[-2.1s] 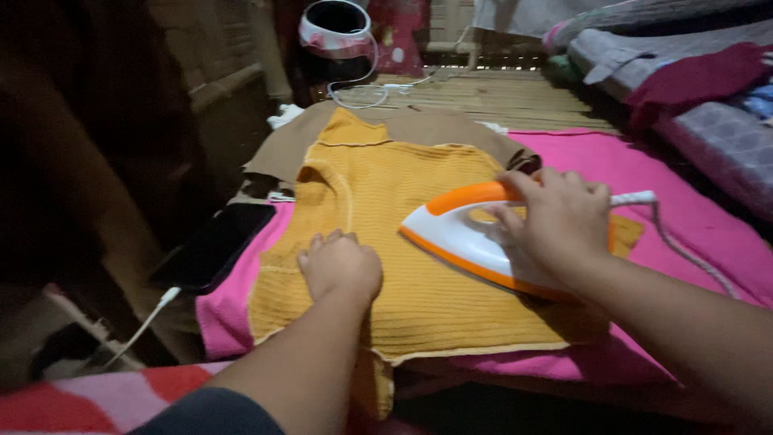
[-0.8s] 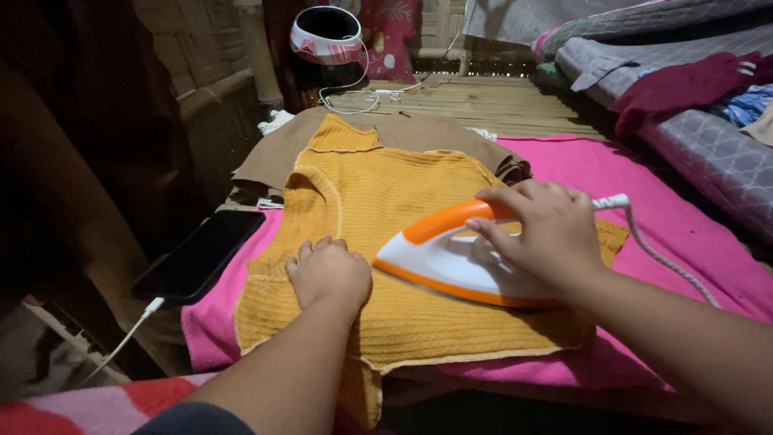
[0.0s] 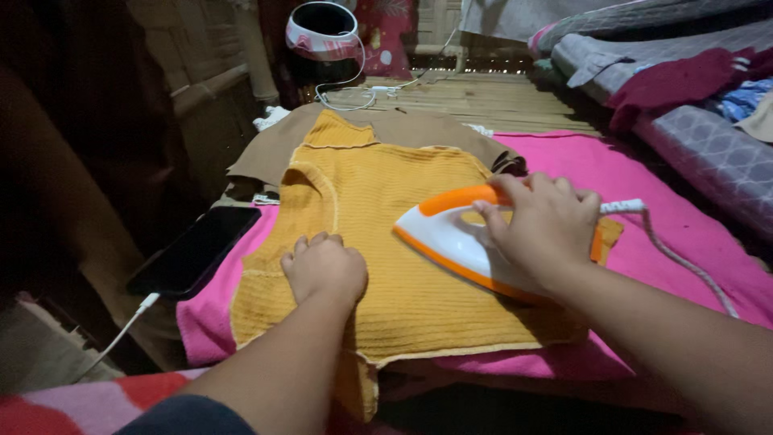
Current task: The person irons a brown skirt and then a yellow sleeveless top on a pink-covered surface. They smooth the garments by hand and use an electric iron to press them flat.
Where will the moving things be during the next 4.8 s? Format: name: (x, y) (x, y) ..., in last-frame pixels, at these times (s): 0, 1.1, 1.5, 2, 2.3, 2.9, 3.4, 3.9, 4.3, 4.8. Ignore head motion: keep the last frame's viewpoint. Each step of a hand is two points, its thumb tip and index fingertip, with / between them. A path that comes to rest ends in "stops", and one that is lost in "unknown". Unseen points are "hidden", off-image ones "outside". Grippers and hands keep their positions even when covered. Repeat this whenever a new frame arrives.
orange and white electric iron: (495, 244) (476, 253) (483, 244) (483, 247) (496, 241) (506, 242) (486, 258) (484, 245) (480, 255) (481, 267)
right hand: (478, 210)/(494, 186) (471, 225)/(480, 195) (471, 209)/(487, 184) (474, 216)/(488, 190) (491, 210)/(505, 182) (483, 208)/(510, 184) (482, 240)/(493, 202) (463, 219)/(488, 186) (467, 238)/(487, 202) (483, 249)/(482, 216)

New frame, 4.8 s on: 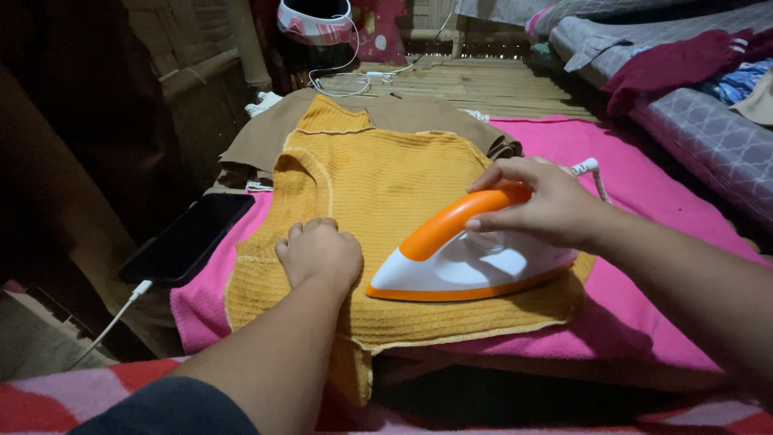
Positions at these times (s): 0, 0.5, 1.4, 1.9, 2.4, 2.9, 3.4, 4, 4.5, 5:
orange and white electric iron: (476, 248) (483, 233) (484, 220) (468, 232) (473, 223) (464, 231) (479, 223) (478, 226) (489, 226) (480, 231)
right hand: (478, 229)/(477, 196) (474, 211)/(491, 178) (464, 193)/(485, 161) (458, 214)/(469, 181) (465, 195)/(474, 166) (452, 208)/(466, 181) (465, 196)/(483, 171) (461, 199)/(483, 173) (464, 192)/(490, 170) (463, 205)/(485, 179)

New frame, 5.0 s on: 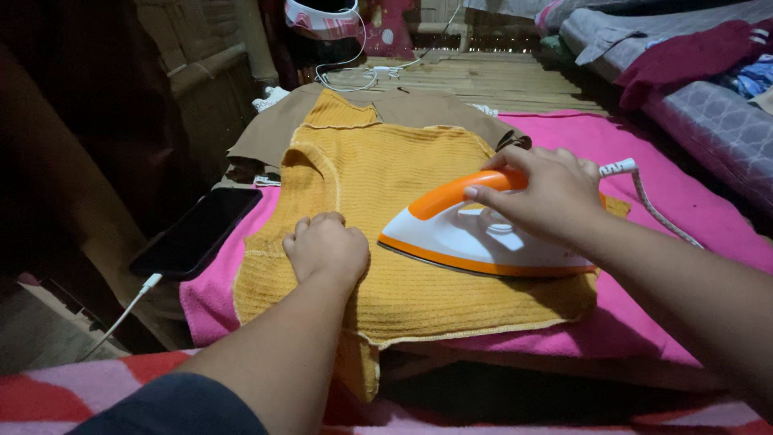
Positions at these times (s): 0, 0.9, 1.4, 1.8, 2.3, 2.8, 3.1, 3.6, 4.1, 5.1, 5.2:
orange and white electric iron: (488, 226) (483, 234) (479, 245) (481, 266) (501, 225) (487, 228) (499, 218) (492, 234) (522, 222) (474, 225) (495, 227)
right hand: (470, 199)/(493, 173) (472, 214)/(490, 182) (477, 227)/(485, 190) (485, 245)/(484, 208) (483, 201)/(515, 173) (476, 210)/(495, 174) (473, 191)/(498, 158) (490, 229)/(501, 186) (509, 198)/(527, 161) (480, 208)/(469, 169) (501, 210)/(490, 169)

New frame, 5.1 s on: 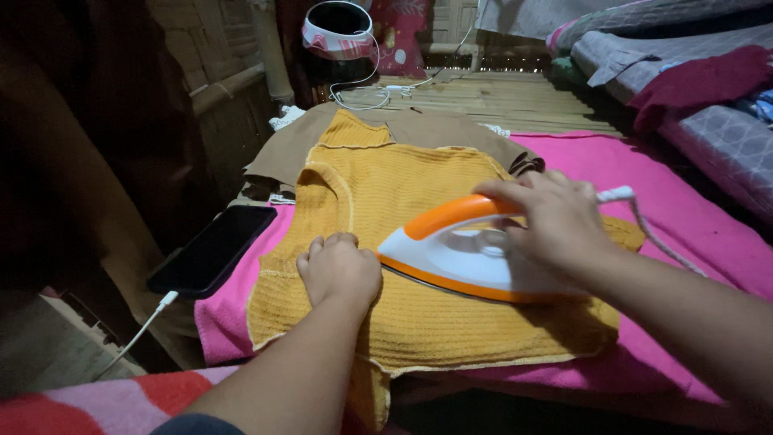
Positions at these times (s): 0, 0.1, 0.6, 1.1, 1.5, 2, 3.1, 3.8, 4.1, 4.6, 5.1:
orange and white electric iron: (489, 250) (511, 252) (515, 247) (498, 251) (562, 247) (493, 261) (492, 279) (533, 296) (547, 288) (564, 296) (580, 292)
left hand: (360, 253)/(353, 248) (359, 250)/(351, 243) (357, 236)/(350, 246) (356, 226)/(355, 246) (361, 231)/(355, 247) (357, 233)/(353, 249) (357, 240)/(352, 250) stops
right hand: (496, 234)/(485, 193) (517, 235)/(505, 194) (525, 224)/(510, 184) (516, 235)/(494, 192) (568, 234)/(561, 195) (506, 248)/(497, 209) (510, 256)/(502, 224) (559, 248)/(543, 235) (574, 241)/(554, 229) (586, 243)/(570, 233) (598, 246)/(585, 235)

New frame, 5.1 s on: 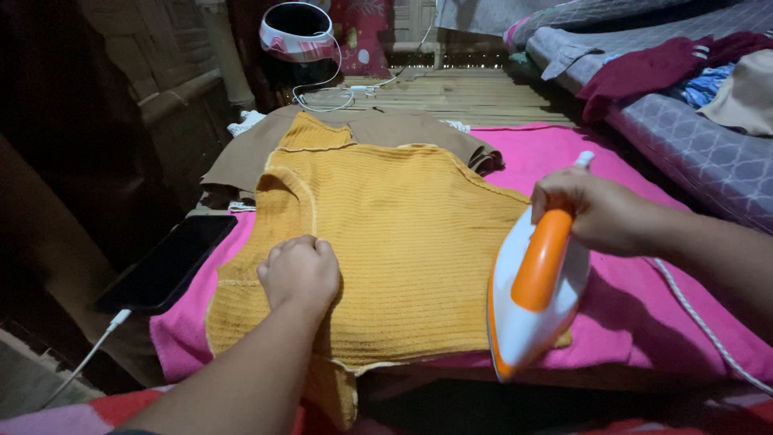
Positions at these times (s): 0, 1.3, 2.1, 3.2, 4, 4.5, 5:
orange and white electric iron: (540, 278) (515, 232) (477, 237) (543, 222) (412, 233) (468, 230) (509, 220)
left hand: (318, 242)/(315, 250) (320, 241)/(317, 250) (328, 255)/(311, 241) (325, 255)/(313, 251) (325, 258)/(312, 249) (319, 240)/(315, 248) (319, 257)/(317, 254)
right hand: (554, 233)/(541, 223) (533, 217)/(510, 173) (518, 215)/(505, 176) (585, 213)/(573, 167) (442, 224)/(418, 174) (499, 219)/(474, 174) (538, 213)/(522, 166)

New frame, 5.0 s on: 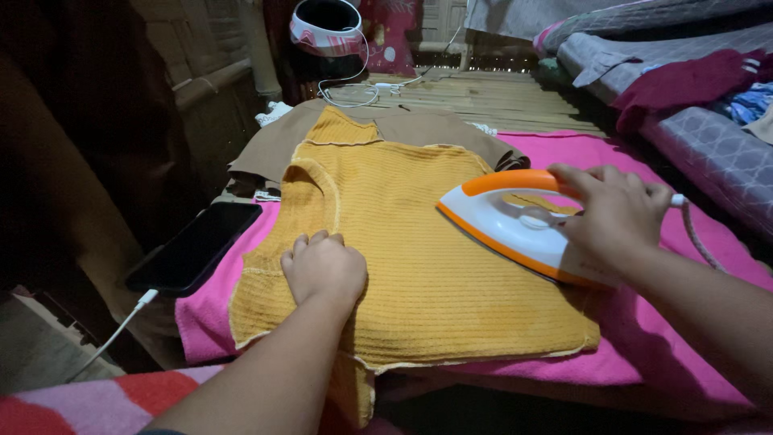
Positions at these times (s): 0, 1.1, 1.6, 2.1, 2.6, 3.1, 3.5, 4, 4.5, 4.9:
orange and white electric iron: (537, 226) (492, 224) (510, 233) (506, 244) (460, 238) (514, 255) (446, 238) (520, 263) (416, 242) (458, 257)
left hand: (343, 250)/(340, 248) (346, 251)/(340, 252) (348, 251)/(344, 252) (348, 252)/(340, 251) (346, 251)/(338, 246) (345, 249)/(336, 245) (339, 248)/(325, 231) (331, 238)/(323, 233) (304, 216)/(293, 218) (279, 244)/(278, 237)
right hand: (568, 221)/(554, 172) (524, 199)/(500, 166) (544, 227)/(520, 176) (545, 232)/(512, 180) (492, 225)/(468, 174) (559, 238)/(527, 185) (454, 218)/(444, 172) (552, 235)/(516, 191) (437, 213)/(411, 175) (488, 233)/(443, 185)

